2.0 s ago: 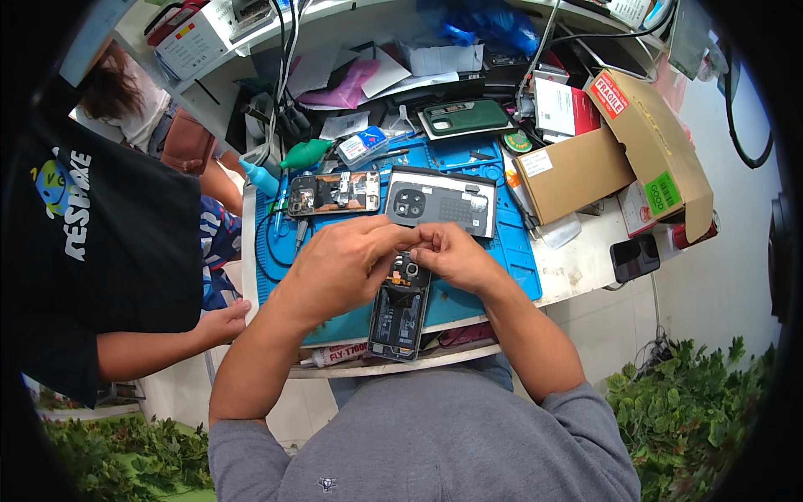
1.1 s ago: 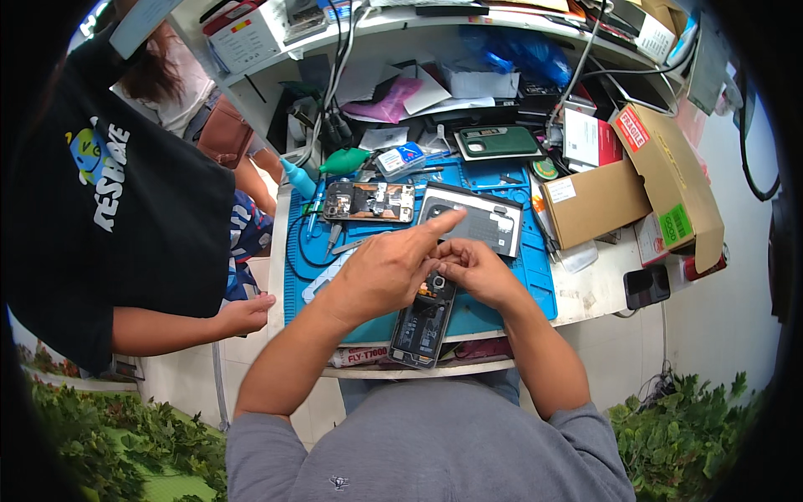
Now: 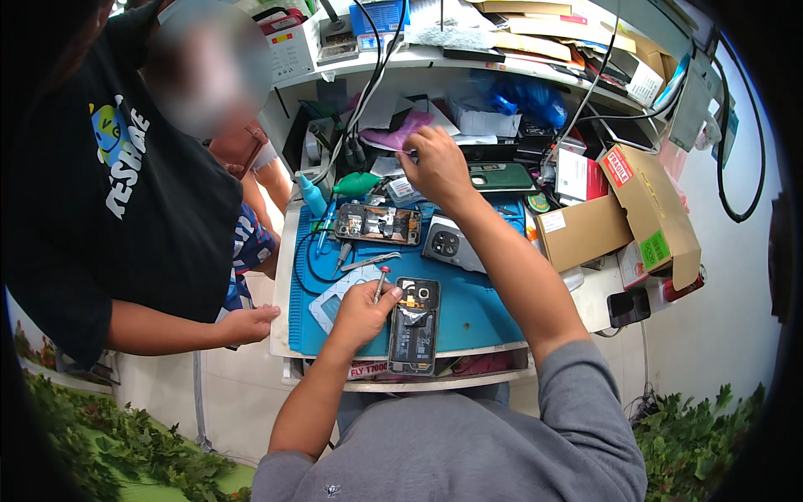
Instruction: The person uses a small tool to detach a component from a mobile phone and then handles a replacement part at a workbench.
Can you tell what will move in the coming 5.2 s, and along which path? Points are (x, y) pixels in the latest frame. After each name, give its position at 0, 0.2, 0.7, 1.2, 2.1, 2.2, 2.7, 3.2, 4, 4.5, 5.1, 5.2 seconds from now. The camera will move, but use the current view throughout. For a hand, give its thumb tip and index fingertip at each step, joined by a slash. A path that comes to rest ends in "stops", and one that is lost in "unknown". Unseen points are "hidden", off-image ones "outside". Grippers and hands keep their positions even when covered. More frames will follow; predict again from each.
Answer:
replacement phone screen panel: hidden hidden hidden (456, 96) (453, 176) (460, 171) (453, 184) (423, 116) (411, 107) stops
opened phone with copper and silver internals: (378, 223) (378, 223) (378, 223) (378, 223) (378, 223) (378, 223) (378, 223) (378, 223) (378, 223) (377, 222) (376, 203) (391, 197)
right hand: (401, 158)/(408, 152) (388, 143)/(398, 132) (403, 118)/(405, 117) (464, 106)/(470, 102) (496, 196)/(493, 194) (494, 203)/(499, 194) (489, 227)/(490, 218) (448, 149)/(448, 142) (397, 202)/(398, 172) (391, 249)/(390, 210) (388, 217)/(387, 203) (394, 194)/(387, 204)

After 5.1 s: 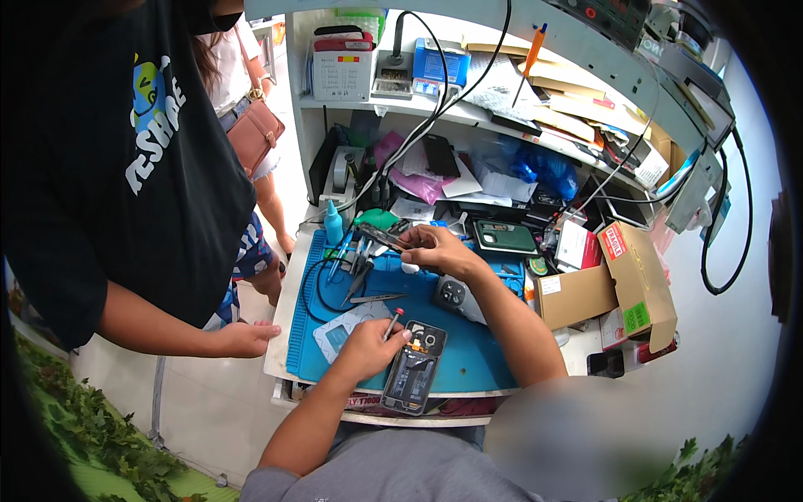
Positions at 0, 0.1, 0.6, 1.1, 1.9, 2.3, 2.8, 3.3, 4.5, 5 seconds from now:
opened black phone with exposed battery: (414, 366) (414, 367) (415, 368) (413, 366) (410, 367) (408, 367) (420, 347) (429, 355) (439, 359) (441, 360)
small screwdriver with red cap: (391, 325) (393, 324) (393, 325) (391, 324) (386, 322) (380, 322) (374, 328) (339, 314) (433, 288) (481, 285)
opened phone with copper and silver internals: (394, 242) (410, 239) (426, 228) (395, 241) (381, 262) stops
left hand: (409, 334)/(402, 336) (409, 334)/(401, 336) (410, 334)/(403, 337) (408, 333)/(400, 336) (405, 333)/(401, 337) (400, 331)/(398, 333) (399, 335)/(391, 334) (345, 315)/(359, 329) (439, 298)/(439, 294) (487, 294)/(483, 285)
right hand: (404, 258)/(401, 243) (415, 238)/(401, 244) (449, 213)/(404, 228) (404, 250)/(401, 244) (391, 286)/(386, 245) (444, 353)/(451, 323) (414, 384)/(445, 326) (440, 383)/(432, 332) (447, 374)/(457, 355) (453, 360)/(463, 349)

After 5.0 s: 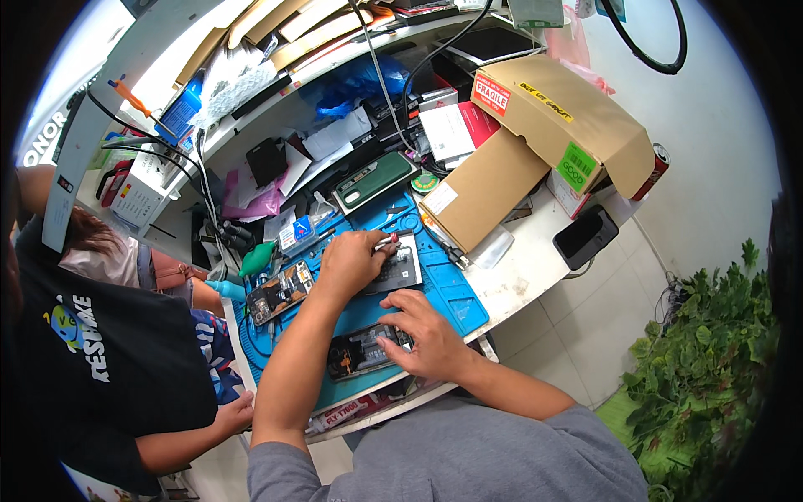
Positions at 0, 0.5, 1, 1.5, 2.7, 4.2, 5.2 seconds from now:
small screwdriver with red cap: (383, 243) (375, 249) (359, 269) (359, 271) (254, 321) (301, 332) (309, 336)
left hand: (393, 248)/(386, 240) (384, 252)/(375, 242) (361, 276)/(358, 265) (357, 277)/(357, 269) (269, 313)/(284, 299) (319, 333)/(274, 304) (332, 339)/(286, 308)
right hand: (382, 343)/(386, 327) (401, 304)/(403, 288) (367, 267)/(374, 267) (364, 259)/(370, 265) (373, 312)/(364, 309) (374, 353)/(371, 340) (372, 344)/(365, 334)

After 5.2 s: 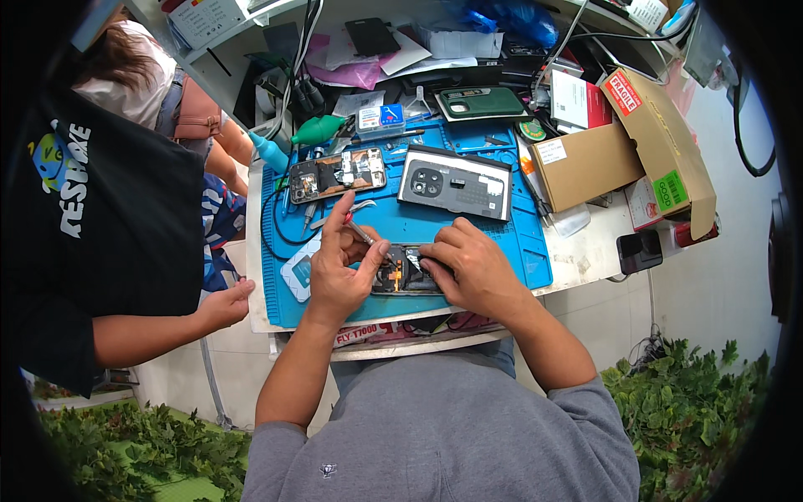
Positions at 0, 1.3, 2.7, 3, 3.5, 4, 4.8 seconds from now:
small screwdriver with red cap: (361, 233) (365, 240) (372, 252) (369, 196) (399, 220) (355, 237) (378, 247)
left hand: (385, 246)/(347, 193) (388, 252)/(352, 201) (390, 264)/(390, 206) (387, 219)/(378, 176) (399, 229)/(390, 222) (366, 242)/(362, 239) (381, 249)/(382, 243)
right hand: (428, 265)/(425, 253) (426, 286)/(416, 273) (441, 245)/(436, 235) (445, 240)/(441, 229) (456, 244)/(455, 237) stops

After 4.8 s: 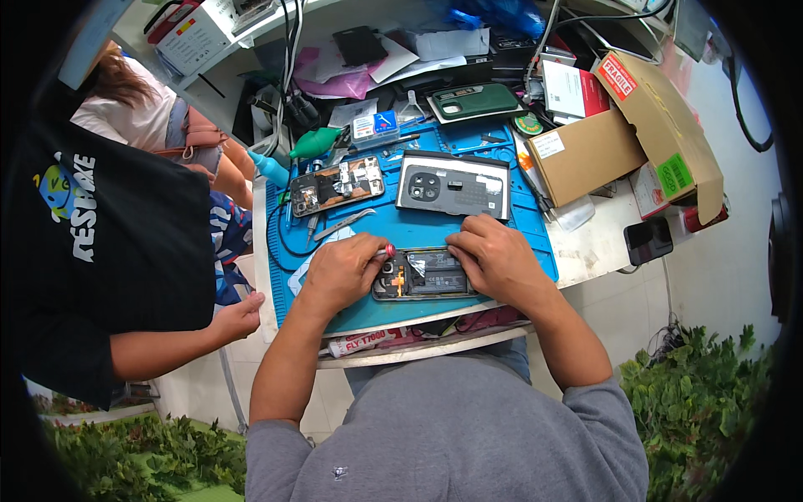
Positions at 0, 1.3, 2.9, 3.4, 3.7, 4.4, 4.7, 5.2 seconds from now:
small screwdriver with red cap: (381, 254) (335, 228) (350, 235) (369, 241) (373, 243) (366, 237) (363, 234) (359, 229)
left hand: (384, 255)/(385, 250) (355, 232)/(307, 194) (370, 241)/(330, 199) (387, 248)/(364, 211) (387, 248)/(379, 217) (383, 242)/(394, 222) (382, 244)/(398, 229) (375, 236)/(361, 183)
right hand: (457, 252)/(455, 245) (427, 305)/(423, 250) (427, 306)/(424, 252) (425, 306)/(423, 252) (426, 306)/(422, 252) (425, 290)/(422, 246) (421, 236)/(417, 229) (412, 232)/(415, 231)

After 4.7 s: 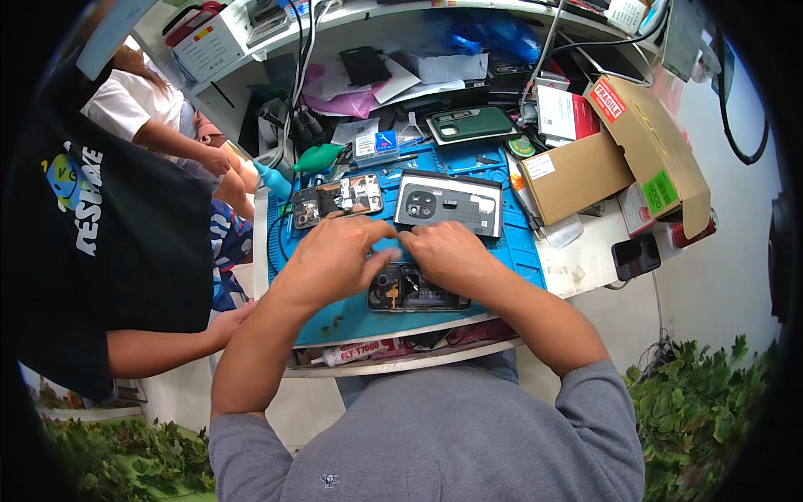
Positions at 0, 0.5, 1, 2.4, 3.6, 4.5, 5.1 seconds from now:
small screwdriver with red cap: (361, 248) (356, 244) (310, 264) (342, 262) (368, 282) (344, 271) (349, 273)
left hand: (378, 258)/(394, 245) (371, 251)/(360, 199) (333, 261)/(273, 219) (358, 269)/(353, 265) (369, 286)/(378, 279) (372, 279)/(316, 235) (377, 283)/(325, 238)
right hand: (415, 252)/(411, 245) (406, 248)/(409, 247) (383, 271)/(395, 260) (410, 257)/(415, 255) (440, 278)/(440, 270) (442, 277)/(441, 269) (438, 284)/(437, 271)

